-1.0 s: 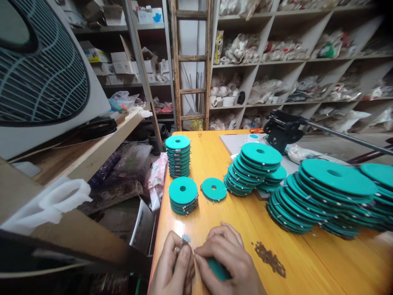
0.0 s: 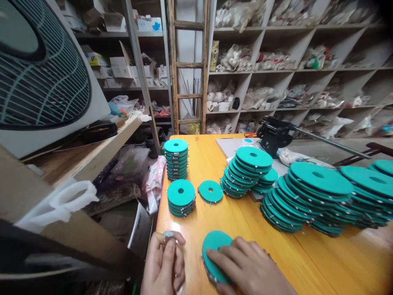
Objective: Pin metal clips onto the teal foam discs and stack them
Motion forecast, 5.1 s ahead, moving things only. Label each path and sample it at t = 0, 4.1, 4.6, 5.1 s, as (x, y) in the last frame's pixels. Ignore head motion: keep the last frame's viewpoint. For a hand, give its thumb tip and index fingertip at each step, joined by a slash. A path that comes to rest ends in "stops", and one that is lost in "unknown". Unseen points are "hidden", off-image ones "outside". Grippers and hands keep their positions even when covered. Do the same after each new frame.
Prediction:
bunch of small metal clips: (169, 235) (189, 245) (179, 241) (179, 240)
teal foam disc: (219, 255) (210, 185) stops
teal foam disc: (181, 192) (214, 263) (210, 268) (211, 268)
right hand: (218, 271)/(211, 255) (198, 245)/(195, 256) (195, 250)/(188, 253) (197, 252)/(189, 254)

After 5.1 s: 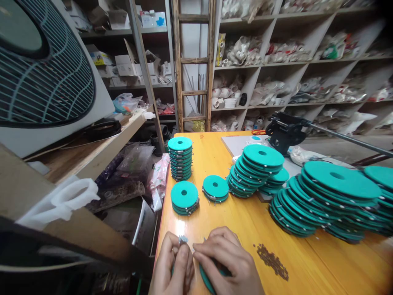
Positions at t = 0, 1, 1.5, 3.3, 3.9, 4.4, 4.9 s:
bunch of small metal clips: (183, 239) (168, 232) (164, 230) (188, 241) (178, 236) stops
teal foam disc: (216, 271) (220, 254) (215, 183) stops
teal foam disc: (184, 193) (184, 193) (182, 193) (212, 264) (213, 258) (213, 259) (211, 261)
left hand: (187, 244)/(182, 258) (175, 233)/(174, 253) (172, 233)/(170, 251) unknown
right hand: (201, 253)/(193, 255) (221, 257)/(213, 242) (199, 205)/(183, 198) (196, 243)/(192, 249) (200, 248)/(197, 259) (198, 251)/(196, 262) (202, 258)/(199, 264)

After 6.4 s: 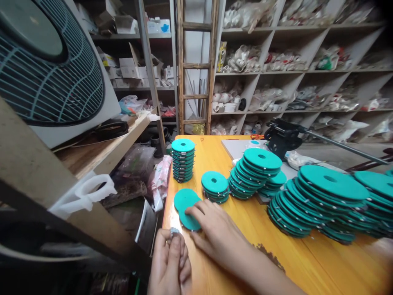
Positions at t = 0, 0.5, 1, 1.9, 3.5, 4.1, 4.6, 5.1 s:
bunch of small metal clips: (174, 231) (175, 228) (183, 236) (183, 233) (193, 239) (178, 231) (176, 230) (169, 230)
teal foam disc: (192, 213) (203, 230) (210, 246) (210, 264) (221, 261) (217, 206) (215, 175) (216, 175)
left hand: (179, 234)/(181, 248) (182, 233)/(181, 242) (195, 240)/(195, 253) (196, 239)/(195, 247) (192, 241)/(194, 254) (180, 232)/(181, 242) (176, 231)/(176, 247) (177, 232)/(175, 248)
right hand: (198, 229)/(190, 219) (204, 245)/(194, 232) (215, 259)/(207, 236) (200, 253)/(193, 253) (204, 249)/(199, 251) unknown

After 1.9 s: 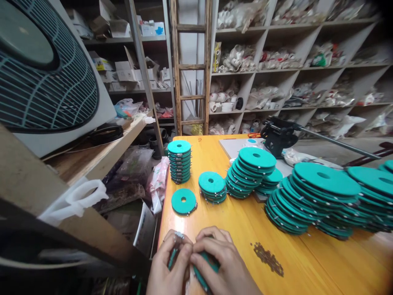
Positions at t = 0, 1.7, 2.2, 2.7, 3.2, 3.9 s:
bunch of small metal clips: (179, 235) (189, 240) (174, 234) (172, 232) (164, 233) (172, 238)
teal foam disc: (206, 265) (216, 261) (212, 207) (210, 175) stops
teal foam disc: (184, 201) (184, 201) (184, 201) (184, 201) (182, 203) (204, 243)
left hand: (192, 241)/(192, 249) (188, 243)/(190, 256) (176, 234)/(177, 245) (172, 234)/(172, 250) (172, 235)/(171, 251) (191, 242)/(191, 250)

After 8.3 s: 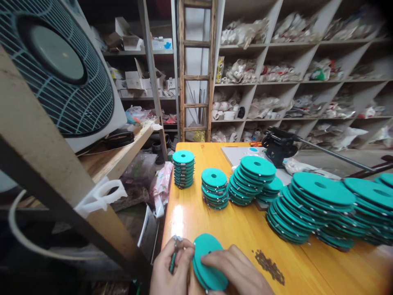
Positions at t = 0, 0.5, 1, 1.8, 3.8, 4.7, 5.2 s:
bunch of small metal clips: (178, 239) (176, 237) (190, 241) (184, 239) (176, 236) (166, 236) (180, 239)
teal foam disc: (195, 207) (214, 272) (212, 268) (213, 270) (215, 175) stops
teal foam disc: (183, 157) (183, 157) (183, 157) (183, 157) (183, 157) (205, 240) (216, 256)
left hand: (194, 244)/(194, 252) (192, 242)/(191, 251) (191, 243)/(190, 260) (189, 241)/(186, 259) (179, 236)/(177, 254) (183, 237)/(178, 243) (190, 244)/(192, 254)

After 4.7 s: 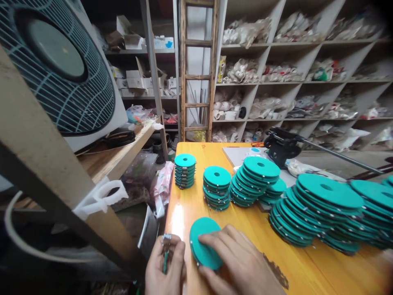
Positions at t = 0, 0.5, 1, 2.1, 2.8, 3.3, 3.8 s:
bunch of small metal clips: (167, 238) (181, 241) (185, 241) (194, 247) (188, 244) (180, 240) (178, 238)
teal foam disc: (207, 243) (218, 259) (216, 270) (217, 266) (216, 272) (211, 279) (223, 251)
left hand: (184, 239)/(179, 245) (191, 246)/(194, 256) (192, 245)/(193, 256) (192, 248)/(194, 264) (187, 246)/(189, 259) (180, 241)/(180, 257) (183, 242)/(182, 256)
right hand: (206, 261)/(202, 247) (221, 278)/(216, 257) (198, 251)/(194, 258) (202, 253)/(198, 257) (209, 265)/(208, 269) (206, 261)/(206, 272) (225, 268)/(217, 249)

